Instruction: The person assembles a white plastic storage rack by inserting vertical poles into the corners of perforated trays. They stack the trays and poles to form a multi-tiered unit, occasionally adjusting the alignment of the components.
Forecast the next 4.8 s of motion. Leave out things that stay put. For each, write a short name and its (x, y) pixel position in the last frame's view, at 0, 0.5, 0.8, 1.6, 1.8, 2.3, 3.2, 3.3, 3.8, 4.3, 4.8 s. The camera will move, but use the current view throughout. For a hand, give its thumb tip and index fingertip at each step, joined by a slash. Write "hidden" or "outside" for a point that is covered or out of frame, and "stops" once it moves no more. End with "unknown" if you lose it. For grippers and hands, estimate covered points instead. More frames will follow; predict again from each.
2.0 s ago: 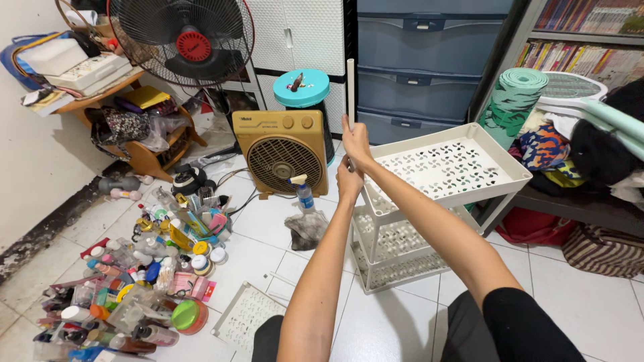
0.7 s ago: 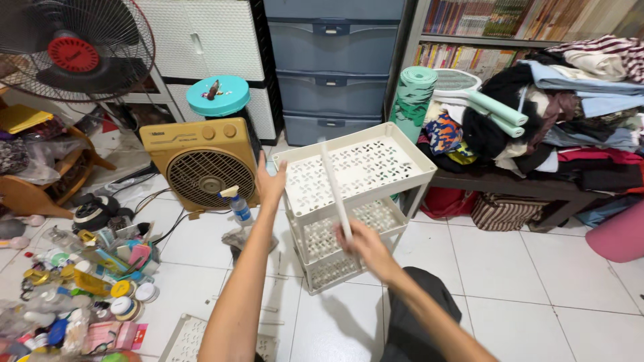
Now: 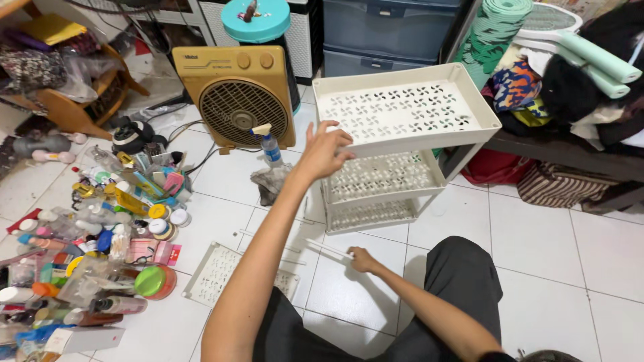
white perforated tray: (402, 109) (395, 101) (392, 105) (384, 109) (383, 111) (378, 111) (390, 113) (385, 111) (411, 125) (400, 126) (401, 127)
white tiered plastic rack: (380, 183) (381, 175) (384, 176) (380, 180) (375, 182) (370, 183) (379, 188) (375, 186) (381, 198) (375, 205) (370, 214)
white plastic pole: (332, 249) (295, 244) (269, 239) stops
white plastic pole: hidden hidden hidden hidden hidden hidden hidden hidden hidden (311, 157) (325, 183)
left hand: (353, 159)/(350, 149) (343, 154)/(341, 144) (318, 148)/(318, 120) (307, 159)/(307, 159) (306, 160)/(308, 157) (306, 160)/(307, 155) (315, 173)/(313, 158) (320, 176)/(316, 160) (330, 175)/(326, 159) (319, 191)/(317, 179) (329, 168)/(333, 169)
right hand: (353, 261)/(347, 255) (315, 256)/(315, 241) (428, 212)/(430, 200) (458, 156)/(464, 138) (459, 157)/(462, 140) (455, 157)/(458, 140) (347, 166)/(339, 142) (340, 160)/(334, 148) (350, 158)/(346, 144) (373, 184)/(368, 171) (428, 183)/(413, 168)

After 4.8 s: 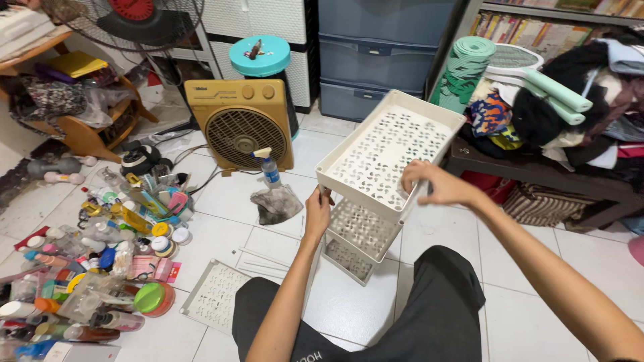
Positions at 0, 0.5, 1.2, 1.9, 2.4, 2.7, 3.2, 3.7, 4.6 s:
white perforated tray: (392, 151) (394, 160) (394, 150) (395, 138) (399, 138) (397, 138) (402, 131) (376, 138) (397, 160)
white tiered plastic rack: (364, 229) (375, 250) (385, 244) (384, 226) (384, 224) (382, 227) (388, 222) (356, 201) (372, 227)
white plastic pole: hidden hidden hidden hidden hidden hidden hidden (302, 159) (317, 203)
white plastic pole: (324, 201) (340, 223) (356, 221) (359, 205) (361, 201) (360, 200) (364, 202) (414, 215) (455, 218)
left hand: (328, 187)/(332, 188) (346, 217)/(347, 209) (360, 216)/(358, 208) (360, 207)/(361, 199) (364, 203)/(364, 199) (363, 206)/(361, 200) (363, 216)/(363, 212) (393, 230)/(388, 221) (317, 202)/(316, 189)
right hand: (417, 201)/(404, 187) (350, 217)/(333, 193) (366, 209)/(346, 195) (379, 193)/(358, 175) (381, 191)/(363, 172) (370, 197)/(350, 175) (368, 174)/(350, 157) (420, 194)/(398, 174) (329, 186)/(312, 160)

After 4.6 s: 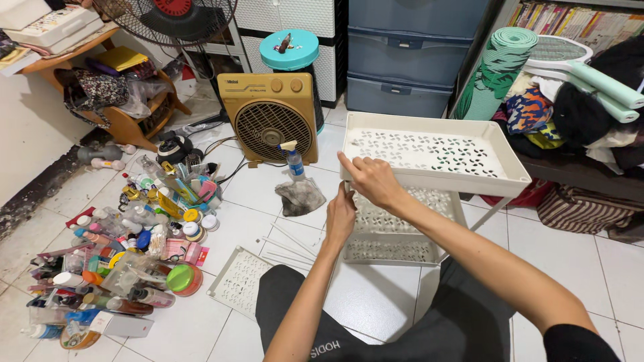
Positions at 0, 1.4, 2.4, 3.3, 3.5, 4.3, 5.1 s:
white perforated tray: (431, 156) (450, 164) (458, 169) (322, 201) (288, 202) (316, 209) (314, 250)
white tiered plastic rack: (402, 223) (416, 238) (416, 238) (427, 217) stops
white plastic pole: (346, 196) (398, 237) stops
white plastic pole: hidden (358, 187) (362, 181) (369, 175) stops
left hand: (345, 196)/(345, 183) (361, 163)/(362, 149) (365, 165)/(369, 153) (299, 271)/(291, 252) (277, 252)/(277, 241) (323, 244)/(331, 247) (303, 269)/(296, 263)
right hand: (358, 181)/(343, 153) (402, 215)/(385, 200) (389, 148)/(371, 135) (307, 127)/(298, 109) (280, 142)/(284, 119) (351, 259)/(333, 265) (344, 254)/(343, 255)

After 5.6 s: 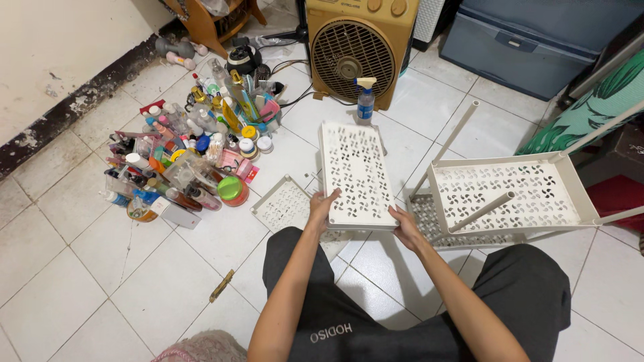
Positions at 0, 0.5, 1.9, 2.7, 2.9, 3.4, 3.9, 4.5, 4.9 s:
white perforated tray: (357, 176) (351, 170) (302, 168) (294, 217) (295, 218) (277, 230) (288, 218) (295, 211) (301, 188)
left hand: (338, 191)/(335, 192) (327, 199)/(323, 189) (303, 195)/(301, 186) (293, 250)/(284, 238) (292, 250)/(283, 238) (269, 260)/(268, 256) (279, 248)/(278, 245) (301, 248)/(290, 243) (299, 221)/(284, 220)
right hand: (391, 207)/(386, 204) (401, 142)/(400, 144) (343, 220)/(330, 211) (345, 242)/(342, 230) (343, 243)/(341, 231) (345, 237)/(340, 227) (355, 242)/(352, 232) (352, 258)/(350, 239) (360, 225)/(368, 209)

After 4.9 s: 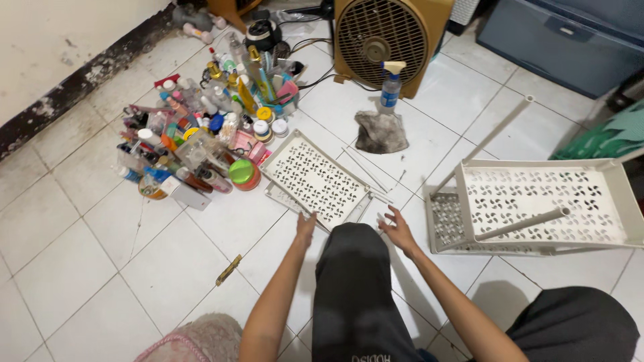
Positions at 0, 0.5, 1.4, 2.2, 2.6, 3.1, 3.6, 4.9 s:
white tiered plastic rack: (538, 206) (538, 206) (553, 197) (558, 201) stops
white plastic pole: (521, 223) (521, 223) (501, 180) (433, 175) (402, 201) (389, 175) (386, 153) (386, 153)
white plastic pole: (497, 131) (497, 131) (497, 131) (497, 131) (497, 131) (497, 131) (497, 131) (438, 91)
left hand: (315, 210)/(300, 208) (426, 181)/(431, 152) (472, 213)/(483, 181) (416, 167)/(423, 163) (381, 182)/(365, 176) (373, 187)/(357, 182) (437, 201)/(434, 180) (420, 198)/(413, 191)
right hand: (380, 221)/(389, 205) (442, 174)/(416, 167) (490, 174)/(476, 193) (442, 200)/(442, 182) (417, 226)/(416, 218) (410, 195)/(410, 186) (469, 222)/(478, 212) (449, 134)/(442, 120)

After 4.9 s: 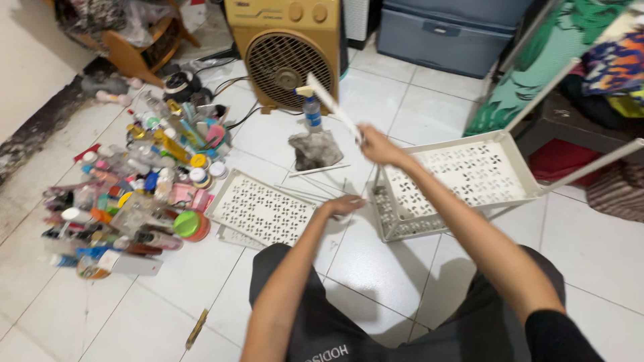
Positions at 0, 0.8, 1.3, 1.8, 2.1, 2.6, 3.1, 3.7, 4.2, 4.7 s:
white tiered plastic rack: (458, 181) (458, 181) (458, 181) (441, 184) (421, 182) (422, 180) (423, 181) (453, 173) stops
white plastic pole: (335, 109) (314, 189) stops
white plastic pole: (594, 166) (594, 166) (612, 161) (564, 185) (536, 195) (549, 190) (458, 131) (346, 185) (315, 173) (326, 169)
left hand: (362, 203)/(357, 198) (315, 223)/(310, 217) (330, 211)/(317, 209) (462, 229)/(468, 199) (478, 223)/(484, 206) (481, 221)/(479, 220) (421, 207)/(409, 183) (320, 198)/(320, 185) (292, 195)/(289, 187) (379, 194)/(363, 174)
right hand: (360, 142)/(350, 131) (340, 199)/(335, 190) (578, 166)/(598, 165) (533, 199)/(531, 197) (513, 188)/(501, 208) (529, 182)/(515, 209) (464, 174)/(456, 153) (371, 204)/(368, 195) (337, 185)/(332, 177) (554, 143)/(577, 139)

